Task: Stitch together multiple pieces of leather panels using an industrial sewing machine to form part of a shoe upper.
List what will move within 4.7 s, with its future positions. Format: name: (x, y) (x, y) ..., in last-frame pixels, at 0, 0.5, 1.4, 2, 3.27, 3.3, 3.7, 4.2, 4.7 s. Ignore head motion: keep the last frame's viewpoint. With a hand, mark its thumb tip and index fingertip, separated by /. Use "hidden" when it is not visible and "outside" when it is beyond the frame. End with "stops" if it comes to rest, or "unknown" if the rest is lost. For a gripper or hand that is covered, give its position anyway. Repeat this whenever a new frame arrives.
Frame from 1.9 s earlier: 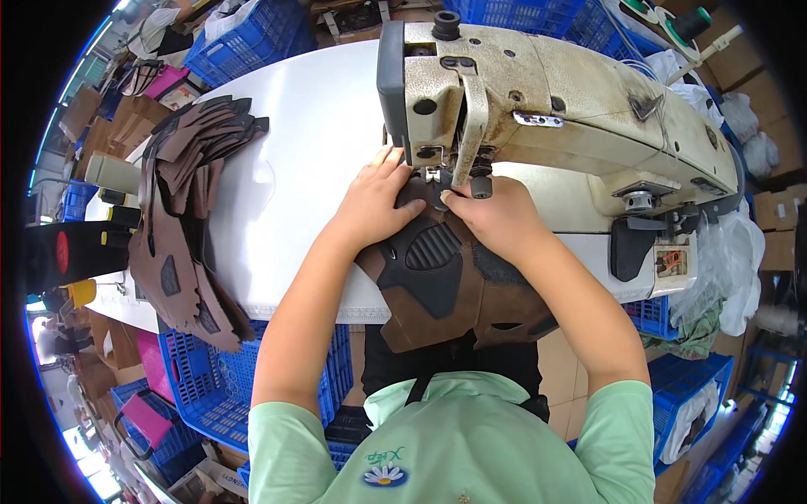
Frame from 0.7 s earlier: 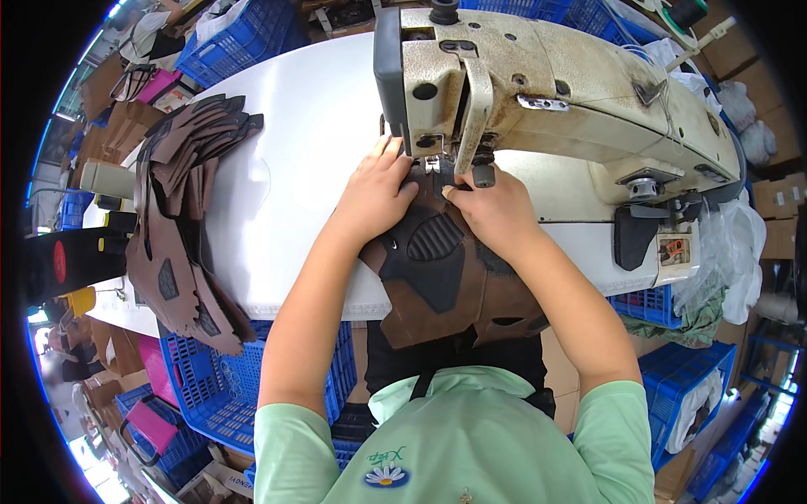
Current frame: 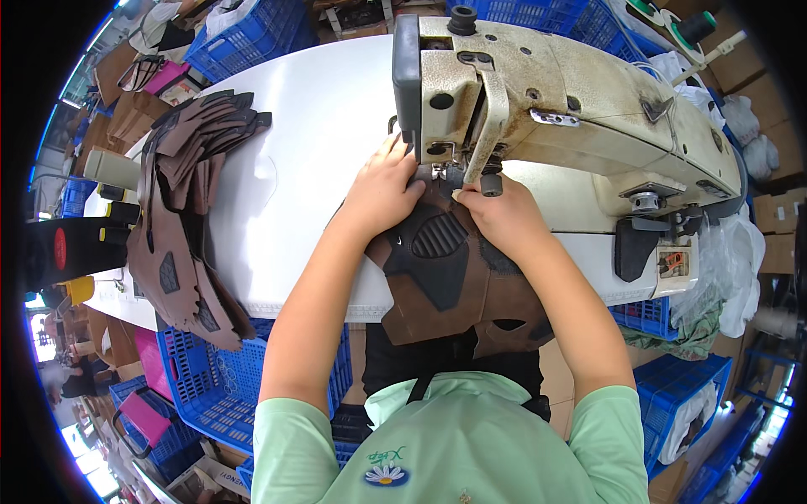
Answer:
brown leather shoe upper with black panels: (451, 261) (454, 254) (457, 240) (451, 239) (431, 236) (426, 232) (402, 226) (379, 218) (378, 210)
left hand: (418, 186)/(415, 161) (420, 175)/(416, 156) (418, 164)/(423, 148) (415, 164)/(423, 151) (374, 201)/(354, 169) (364, 191)/(349, 160) (380, 164)/(378, 142) (450, 245)/(443, 192) (435, 240)/(447, 227)
right hand: (468, 206)/(462, 200) (468, 187)/(467, 186) (466, 173)/(468, 175) (459, 176)/(465, 170) (465, 179)/(467, 169) (463, 182)/(465, 172) (456, 202)/(453, 193) (454, 194)/(449, 183) (455, 200)/(450, 184)

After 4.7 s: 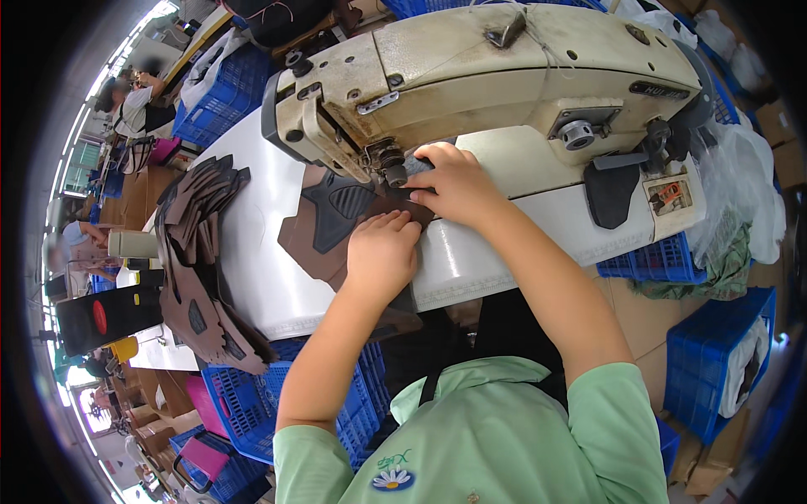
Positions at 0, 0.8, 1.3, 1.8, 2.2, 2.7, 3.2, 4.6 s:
brown leather shoe upper with black panels: (347, 224) (355, 231) (359, 234) (360, 227) (358, 222) (358, 220) (358, 230) (309, 186)
left hand: (403, 238)/(411, 223) (426, 233)/(427, 223) (432, 234)/(432, 222) (429, 226)/(430, 219) (429, 215)/(424, 215) (423, 215)/(423, 211) (452, 332)/(468, 320) (332, 245)/(343, 209)
right hand: (416, 197)/(408, 183) (420, 191)/(415, 179) (425, 187)/(414, 175) (425, 181)/(417, 169) (423, 175)/(421, 164) (423, 173)/(422, 165) (425, 174)/(423, 167) (405, 220)/(412, 191)

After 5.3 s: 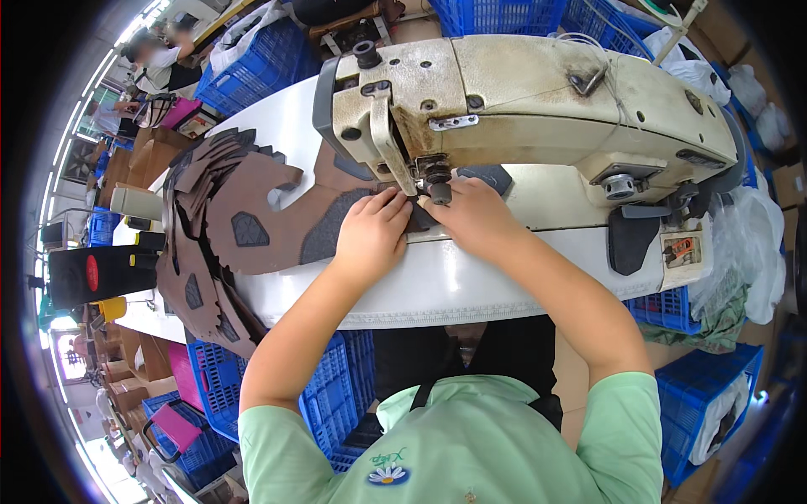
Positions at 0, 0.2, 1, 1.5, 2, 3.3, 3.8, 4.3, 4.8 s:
brown leather shoe upper with black panels: (338, 192) (343, 199) (340, 192) (340, 192) (341, 186) (339, 174) (339, 165) (331, 159) (328, 157)
left hand: (397, 233)/(409, 202) (399, 238)/(412, 207) (389, 232)/(413, 206) (393, 230)/(414, 204) (393, 228)/(413, 207) (385, 216)/(408, 204) (379, 205)/(398, 193) (381, 205)/(401, 196) (379, 193)/(398, 185)
right hand: (443, 217)/(435, 208) (449, 219)/(435, 208) (460, 210)/(443, 201) (460, 211)/(444, 198) (460, 211)/(442, 197) (468, 226)/(458, 220) (464, 224)/(452, 215) (450, 224)/(458, 221) (453, 219)/(454, 213)

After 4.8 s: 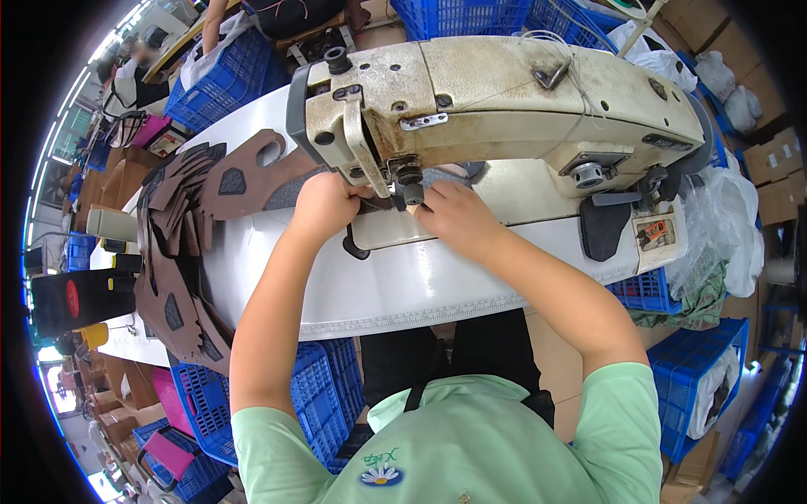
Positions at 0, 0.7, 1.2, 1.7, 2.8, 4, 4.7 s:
brown leather shoe upper with black panels: (299, 166) (298, 165) (294, 164) (295, 162) (285, 161) (284, 160) (278, 162)
left hand: (351, 200)/(369, 190) (354, 200)/(372, 189) (355, 195)/(372, 186) (358, 186)/(371, 178) (358, 184)/(364, 177) (354, 185)/(361, 179) (352, 182)/(362, 172)
right hand: (426, 220)/(427, 214) (426, 215)/(424, 207) (419, 213)/(418, 206) (419, 201)/(420, 199) (419, 202)/(419, 197) (418, 201)/(420, 197) (708, 144)/(713, 133)

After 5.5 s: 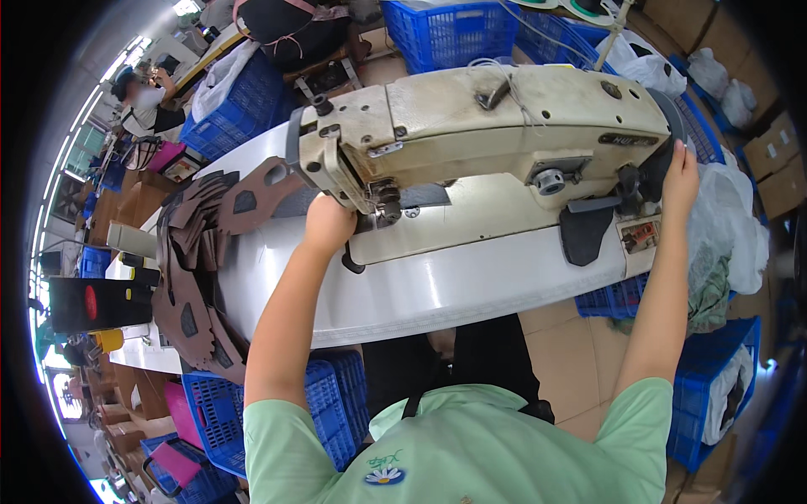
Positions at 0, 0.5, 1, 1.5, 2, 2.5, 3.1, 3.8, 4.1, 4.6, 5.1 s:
brown leather shoe upper with black panels: (285, 190) (267, 201) (272, 197) (293, 181) (304, 172) (297, 159) (297, 162) (295, 166) (280, 160) (152, 120) (178, 291)
orange-handled thread snips: (641, 236) (639, 238) (659, 237) (346, 287) (332, 251) (335, 276) (337, 195) (336, 206) (359, 325) (402, 373) (346, 453)
left hand: (350, 208)/(356, 201) (339, 200)/(348, 184) (355, 191)/(358, 164) (364, 188)/(365, 166) (364, 188)/(366, 162) (343, 162)/(345, 140) (346, 167)/(343, 142) (343, 171)/(345, 148) (328, 129)/(324, 111) (108, 108)/(103, 87) (156, 361)/(133, 331)
right hand: (677, 141)/(674, 150) (642, 240)/(640, 231) (670, 226)/(665, 224) (359, 289)/(361, 247) (350, 237)/(356, 211) (348, 248)/(346, 267) (371, 169)/(353, 178) (377, 184)/(362, 197) (399, 306)/(388, 314) (415, 358)/(396, 345) (354, 410)/(338, 356)

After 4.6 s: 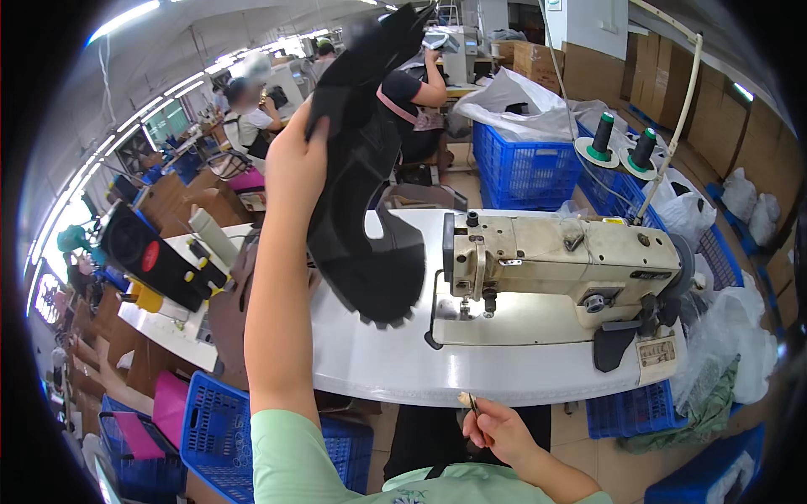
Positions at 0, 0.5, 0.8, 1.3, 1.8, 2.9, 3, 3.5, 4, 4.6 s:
brown leather shoe upper with black panels: (353, 157) (332, 295) (345, 330) (361, 335) (361, 327) (356, 324) (355, 325) (356, 328) (293, 350) (285, 382)
orange-handled thread snips: (478, 416) (487, 397) (476, 387) (500, 387) (492, 400) (456, 383) (450, 383) (434, 382) (415, 414) (325, 434)
left hand: (323, 119)/(318, 96) (263, 338)/(264, 302) (277, 388)/(287, 347) (284, 388)/(293, 349) (283, 380)/(289, 343) (282, 381)/(282, 343) (283, 380)/(281, 343) (285, 379)/(282, 344) (257, 351)/(255, 324) (227, 343)/(229, 311)
right hand: (478, 416)/(461, 406) (466, 416)/(481, 369) (461, 407)/(478, 364) (456, 398)/(471, 366) (461, 397)/(463, 390) (436, 388)/(452, 366) (434, 386)/(449, 367) (424, 387)/(438, 372) (401, 420)/(405, 396) (342, 440)/(326, 422)

